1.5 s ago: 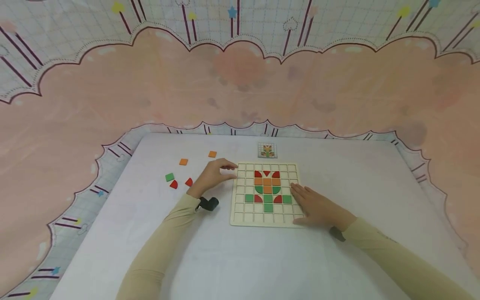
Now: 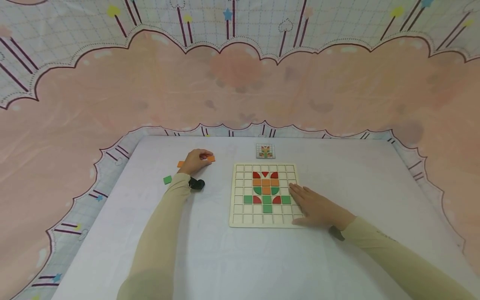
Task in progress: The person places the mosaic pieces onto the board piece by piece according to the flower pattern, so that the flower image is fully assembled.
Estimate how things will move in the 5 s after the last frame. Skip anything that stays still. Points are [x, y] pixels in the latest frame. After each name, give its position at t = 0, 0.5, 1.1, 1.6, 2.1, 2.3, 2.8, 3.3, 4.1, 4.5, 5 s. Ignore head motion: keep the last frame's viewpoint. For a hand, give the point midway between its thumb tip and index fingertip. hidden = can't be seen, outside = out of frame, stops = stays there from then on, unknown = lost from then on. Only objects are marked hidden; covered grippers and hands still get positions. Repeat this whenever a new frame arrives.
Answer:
orange square tile: [211, 158] [211, 159] [232, 178] [249, 203] [257, 208] stops
orange square tile: [181, 164] [181, 164] [181, 164] [181, 164] [181, 164] [181, 164] [181, 164] [181, 164] [182, 164] [189, 167] [193, 170]
left hand: [207, 158] [207, 160] [227, 179] [245, 203] [254, 209] [254, 210] [246, 204] [193, 167] [177, 164] [185, 167] [188, 171]

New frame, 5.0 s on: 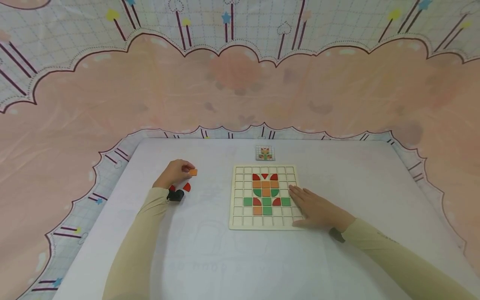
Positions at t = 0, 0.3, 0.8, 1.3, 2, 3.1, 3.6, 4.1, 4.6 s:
orange square tile: [193, 172] [192, 172] [210, 175] [250, 193] [276, 209] stops
left hand: [188, 173] [187, 173] [205, 175] [245, 194] [271, 210] [265, 205] [210, 183] [182, 187] [185, 186]

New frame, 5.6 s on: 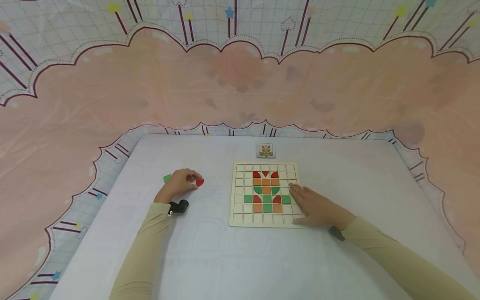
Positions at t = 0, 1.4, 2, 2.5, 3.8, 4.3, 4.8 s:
red quarter-circle tile: [199, 182] [267, 193] [287, 206] stops
left hand: [195, 183] [263, 196] [282, 208] [282, 210] [231, 186] [184, 181] [170, 186]

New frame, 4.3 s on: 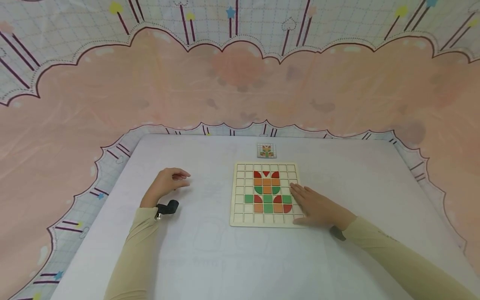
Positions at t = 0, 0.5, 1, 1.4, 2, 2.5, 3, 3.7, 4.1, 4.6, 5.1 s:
red quarter-circle tile: [173, 186] [173, 185] [185, 184] [186, 185] [186, 185] [197, 188] [219, 192] [239, 200] [249, 206] stops
left hand: [185, 181] [171, 186] [181, 186] [181, 186] [180, 186] [191, 189] [213, 193] [233, 199] [244, 207] stops

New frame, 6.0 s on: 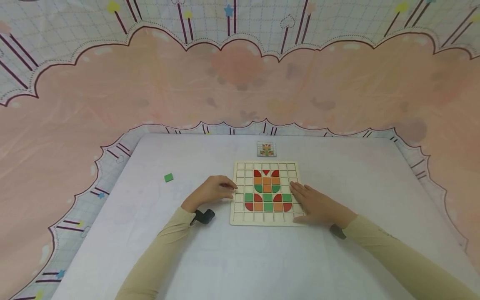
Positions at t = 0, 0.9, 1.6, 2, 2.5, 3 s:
green square tile: [169, 178] [169, 178] [170, 178] [186, 178] [215, 177] [246, 192]
left hand: [230, 193] [166, 174] [166, 178] [182, 179] [212, 178] [241, 194]

